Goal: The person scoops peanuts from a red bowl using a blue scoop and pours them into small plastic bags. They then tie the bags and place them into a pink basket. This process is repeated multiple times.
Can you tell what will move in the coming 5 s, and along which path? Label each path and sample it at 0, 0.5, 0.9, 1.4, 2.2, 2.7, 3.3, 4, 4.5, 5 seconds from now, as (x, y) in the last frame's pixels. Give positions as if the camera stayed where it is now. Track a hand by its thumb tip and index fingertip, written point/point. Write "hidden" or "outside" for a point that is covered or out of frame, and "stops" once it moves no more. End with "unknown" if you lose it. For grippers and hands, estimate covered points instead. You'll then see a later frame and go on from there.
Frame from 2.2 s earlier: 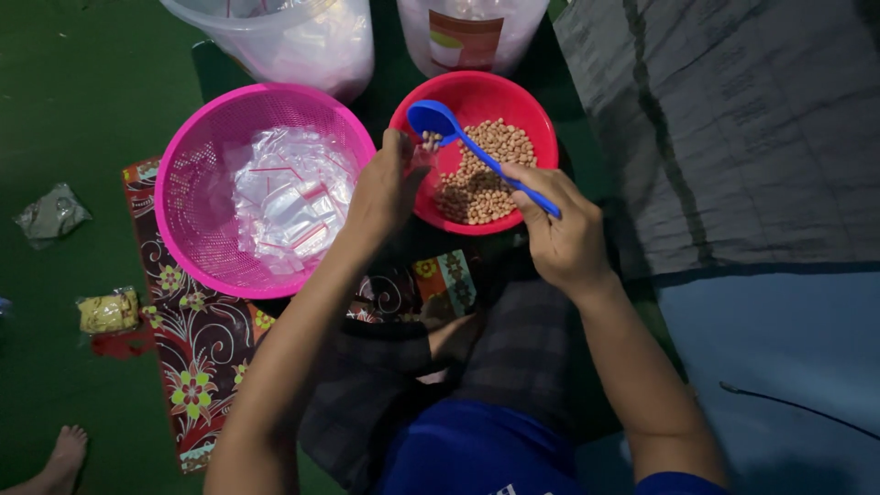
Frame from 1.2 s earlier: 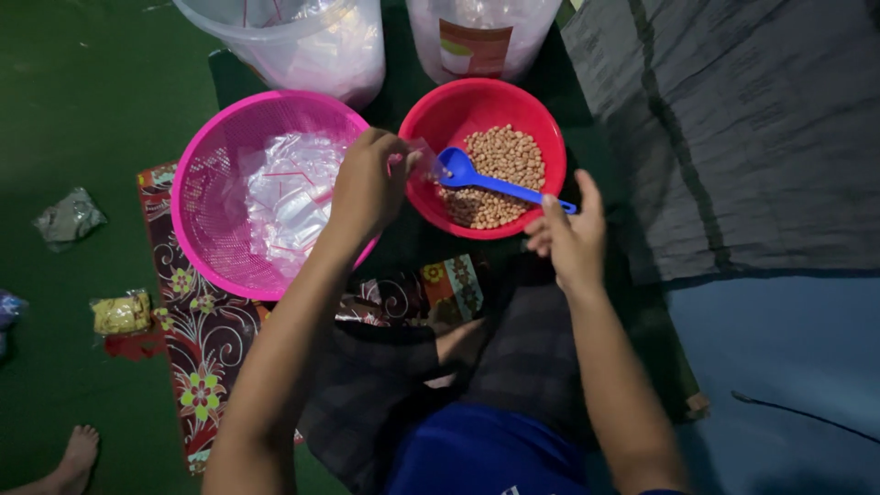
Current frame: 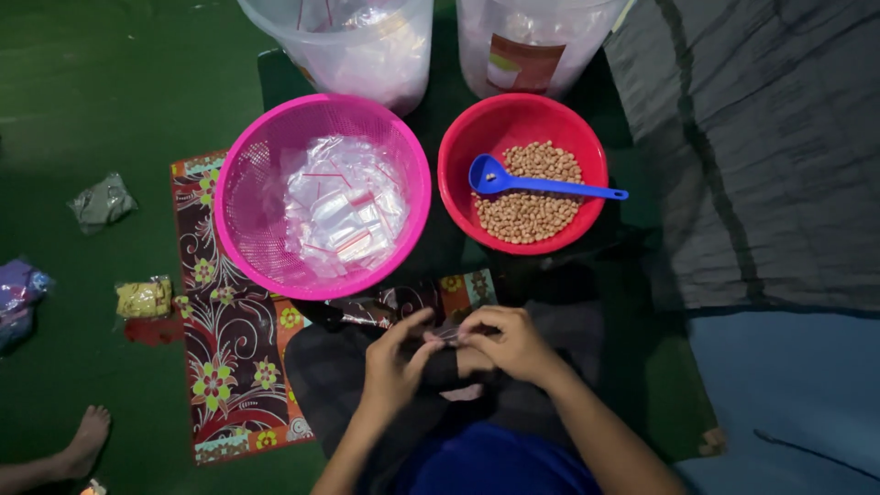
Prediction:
small clear zip bag: (445, 336) (446, 346) (442, 363) (756, 69) hidden hidden hidden hidden hidden hidden
small clear zip bag: hidden hidden hidden hidden (314, 233) (328, 227) (387, 293) (464, 347) (426, 336) (433, 364)
left hand: (438, 347)/(430, 319) (441, 352)/(440, 343) (432, 361)/(432, 353) (352, 368)/(331, 348) (341, 366)/(326, 352) (340, 366)/(326, 353) (363, 372)/(348, 356) (458, 365)/(456, 360) (444, 360)/(440, 358) (427, 362)/(420, 357)
right hand: (465, 337)/(462, 330) (456, 347)/(453, 344) (448, 358)/(450, 356) (768, 108)/(763, 90) (338, 256)/(327, 233) (357, 239)/(355, 237) (405, 286)/(399, 257) (470, 359)/(483, 335) (448, 356)/(444, 354) (442, 367)/(454, 370)

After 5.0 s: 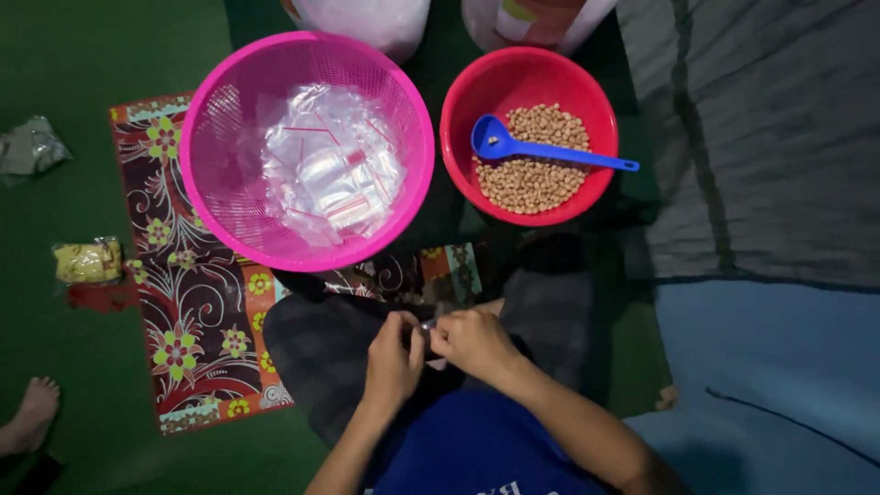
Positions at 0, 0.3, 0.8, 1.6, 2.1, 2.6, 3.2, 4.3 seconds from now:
blue plastic scoop: (546, 151) (546, 151) (546, 151) (515, 174) (558, 157) (545, 147) (544, 163) (528, 155)
small clear zip bag: (426, 330) (445, 354) (436, 340) (391, 320) (436, 221) (471, 145) (485, 159) (428, 333)
left hand: (420, 328)/(413, 322) (432, 383)/(442, 354) (407, 361)/(429, 341) (362, 342)/(376, 319) (423, 244)/(433, 224) (472, 150)/(459, 114) (471, 164)/(475, 146) (419, 331)/(417, 323)
right hand: (434, 333)/(447, 335) (453, 361)/(463, 354) (611, 184)/(644, 168) (553, 185)/(546, 174) (617, 176)/(606, 163) (622, 184)/(620, 164) (587, 185)/(589, 166) (436, 328)/(435, 319)

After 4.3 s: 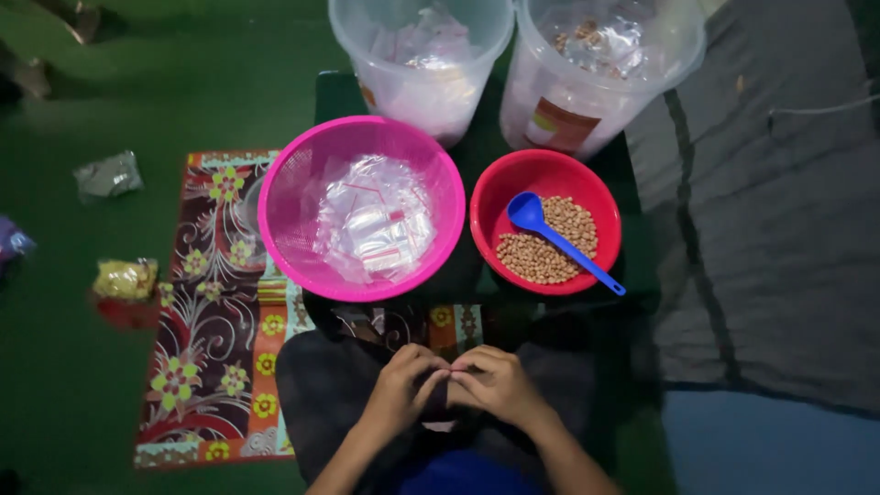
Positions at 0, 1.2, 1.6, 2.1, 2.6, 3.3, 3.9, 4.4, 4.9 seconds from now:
small clear zip bag: hidden hidden (352, 233) (353, 222) (362, 276) (369, 362) (383, 363) stops
left hand: (443, 374)/(443, 366) (331, 355)/(315, 338) (330, 359)/(315, 344) (318, 360)/(306, 346) (330, 372)/(314, 349) (347, 381)/(351, 377) (386, 388)/(383, 383) (374, 380)/(374, 383) (379, 371)/(374, 370)
right hand: (457, 375)/(457, 366) (489, 142)/(489, 110) (366, 245)/(363, 225) (361, 214)/(362, 207) (377, 268)/(375, 266) (406, 352)/(401, 349) (387, 383)/(392, 372) (383, 377)/(388, 375) (393, 377)/(402, 373)

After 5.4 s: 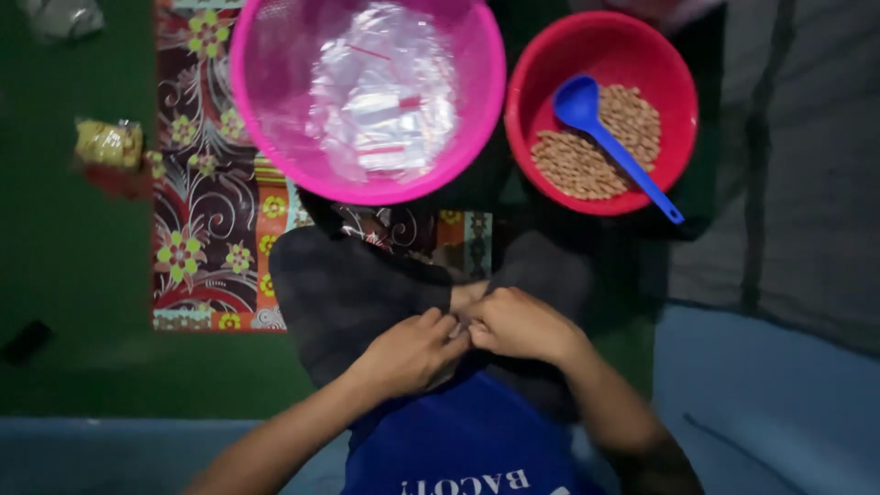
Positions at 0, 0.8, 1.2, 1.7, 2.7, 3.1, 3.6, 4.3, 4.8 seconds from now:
blue plastic scoop: (615, 150) (615, 150) (615, 150) (628, 136) (622, 162) (704, 150) (652, 118) (619, 133) (619, 133)
small clear zip bag: (462, 325) (480, 270) (479, 270) (495, 241) (526, 97) (559, 102) (565, 99) (573, 156) (528, 276)
left hand: (451, 364)/(459, 338) (467, 273)/(464, 263) (469, 299)/(485, 270) (480, 265)/(498, 239) (511, 106)/(522, 95) (553, 102)/(569, 84) (571, 90)/(556, 56) (544, 155)/(566, 125) (504, 268)/(512, 248)
right hand: (476, 329)/(475, 326) (499, 278)/(508, 264) (499, 270)/(496, 264) (688, 184)/(699, 178) (707, 175)/(688, 168) (800, 195)/(783, 179) (694, 202)/(706, 186) (686, 210)/(764, 188) (548, 268)/(549, 258)

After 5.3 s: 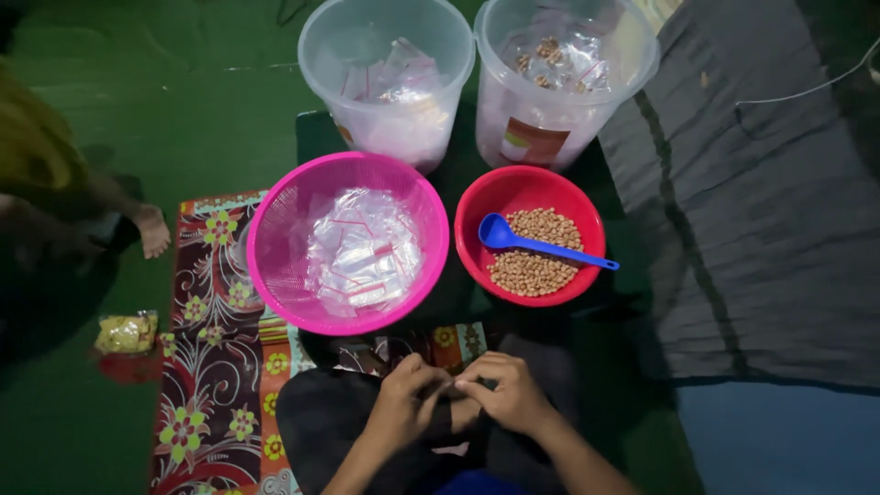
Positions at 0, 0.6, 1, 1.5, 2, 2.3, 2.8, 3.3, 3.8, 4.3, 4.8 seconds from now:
small clear zip bag: (452, 392) (754, 170) hidden hidden hidden hidden hidden hidden hidden hidden hidden
small clear zip bag: hidden hidden hidden (360, 251) (362, 242) (388, 385) (405, 392) (412, 394) (424, 416) (434, 403) (428, 412)
left hand: (443, 385)/(443, 377) (333, 399)/(314, 377) (337, 390)/(322, 375) (332, 391)/(320, 380) (334, 398)/(321, 386) (390, 419)/(391, 385) (388, 407)/(398, 399) (401, 414)/(398, 401) (421, 424)/(419, 416) (435, 419)/(432, 417) (427, 440)/(427, 424)
right hand: (460, 385)/(462, 380) (743, 191)/(751, 177) (543, 143)/(537, 117) (364, 262)/(368, 242) (369, 252)/(377, 253) (408, 378)/(414, 377) (427, 384)/(429, 384) (432, 385)/(445, 364) (431, 410)/(429, 403) (441, 407)/(442, 407) (441, 423)/(453, 418)

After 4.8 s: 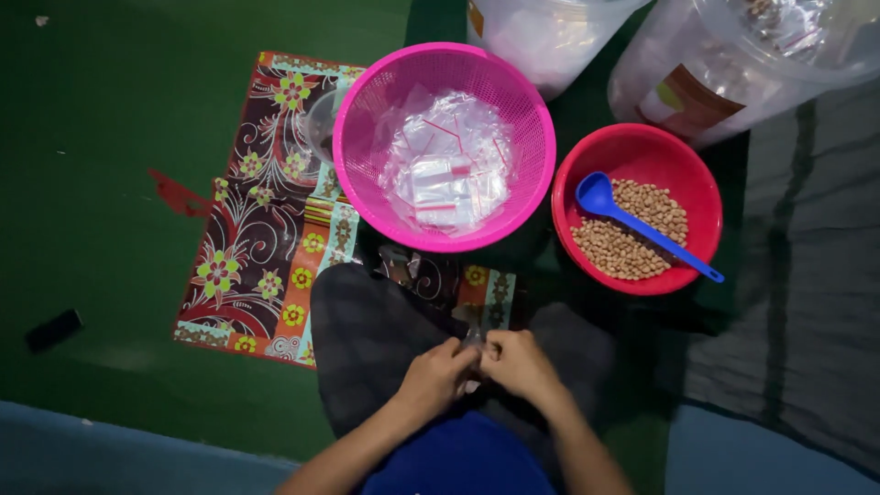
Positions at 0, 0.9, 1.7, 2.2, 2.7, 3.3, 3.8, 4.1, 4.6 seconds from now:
blue plastic scoop: (642, 228) (638, 215) (658, 189) (675, 204) (674, 228) (716, 235) (690, 231) (696, 224) (684, 241)
small clear zip bag: (474, 344) (489, 323) (489, 335) (484, 336) (486, 326) (595, 215) (595, 201) (594, 196) (606, 222)
left hand: (466, 369)/(471, 354) (471, 344)/(488, 329) (466, 349)/(482, 332) (460, 348)/(472, 331) (460, 340)/(477, 323) (583, 219)/(588, 211) (595, 197)/(592, 167) (587, 195)/(586, 167) (577, 218)/(580, 205)
right hand: (482, 357)/(495, 357) (695, 277)/(704, 267) (704, 185)/(696, 195) (679, 229)/(684, 220) (712, 252)/(699, 243) (761, 265)/(747, 253) (705, 278)/(713, 268) (701, 276)/(707, 268) (699, 286)/(759, 288)

